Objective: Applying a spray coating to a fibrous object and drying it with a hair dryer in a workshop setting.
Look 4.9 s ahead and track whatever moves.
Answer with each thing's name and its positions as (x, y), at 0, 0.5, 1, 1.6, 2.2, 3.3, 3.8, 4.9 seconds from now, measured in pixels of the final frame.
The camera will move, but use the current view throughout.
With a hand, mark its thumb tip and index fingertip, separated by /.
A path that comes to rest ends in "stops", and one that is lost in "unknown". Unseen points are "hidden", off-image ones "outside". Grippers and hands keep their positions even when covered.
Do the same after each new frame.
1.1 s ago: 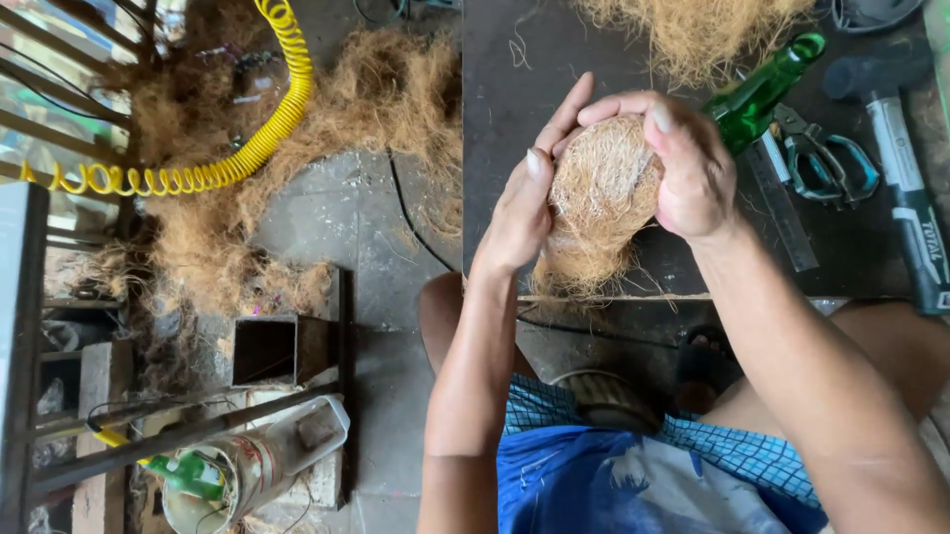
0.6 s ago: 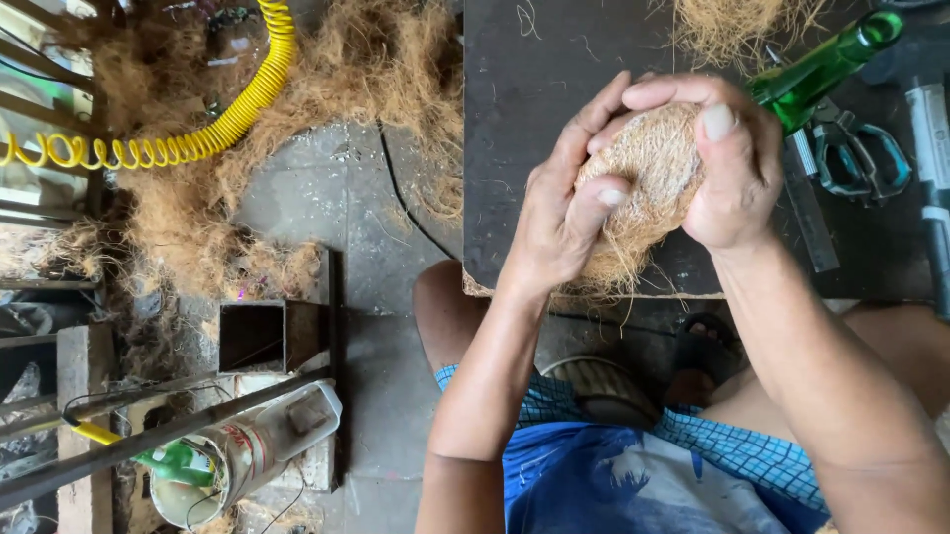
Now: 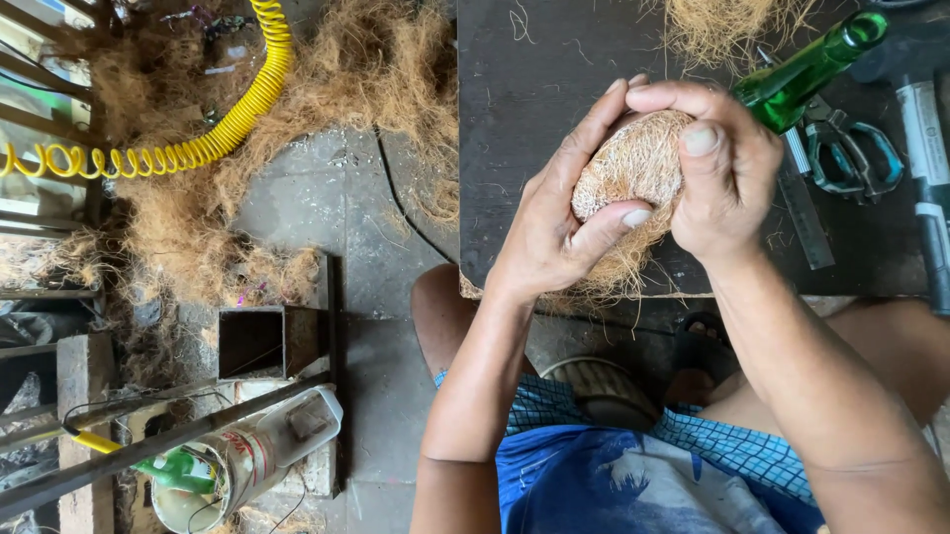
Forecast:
thread-wrapped coconut fiber bundle: (631, 185) (637, 177) (645, 180) (640, 174) (628, 177) (617, 165) (616, 169) (632, 176)
left hand: (644, 212)/(615, 96) (654, 223)/(610, 71) (666, 227)/(608, 80) (578, 200)/(616, 116) (581, 166)/(604, 118) (625, 188)/(603, 110) (614, 215)/(578, 127) (654, 222)/(615, 130)
right hand: (703, 133)/(645, 100) (648, 197)/(641, 81) (643, 230)/(681, 85) (625, 218)/(662, 103) (615, 219)/(650, 104) (660, 173)/(637, 111) (646, 180)/(658, 100) (663, 172)/(657, 77)

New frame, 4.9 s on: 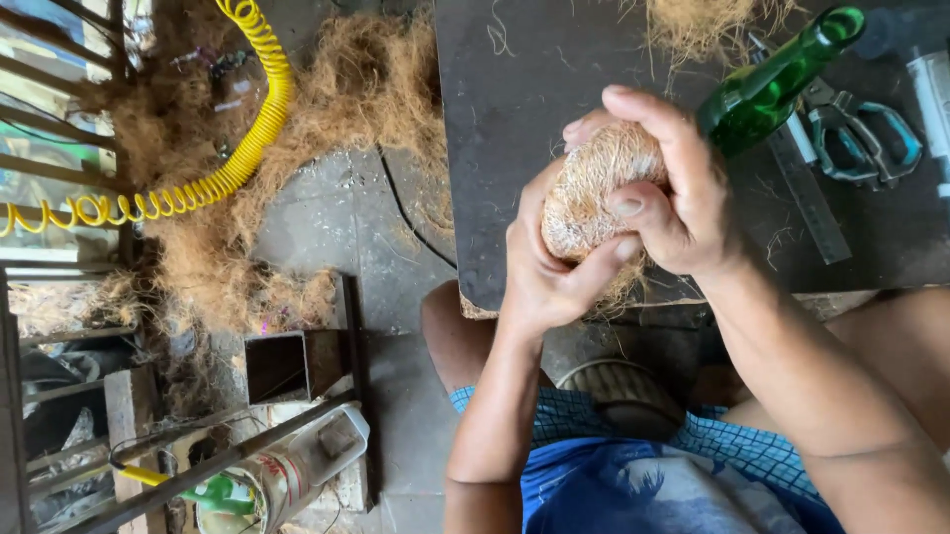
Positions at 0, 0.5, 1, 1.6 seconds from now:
thread-wrapped coconut fiber bundle: (600, 200) (597, 204) (553, 209) (514, 214)
left hand: (627, 244)/(582, 152) (593, 224)/(591, 149) (487, 221)/(490, 132) (457, 248)/(446, 174)
right hand: (625, 197)/(612, 101) (621, 207)/(603, 122) (634, 196)/(602, 98) (554, 280)/(582, 156)

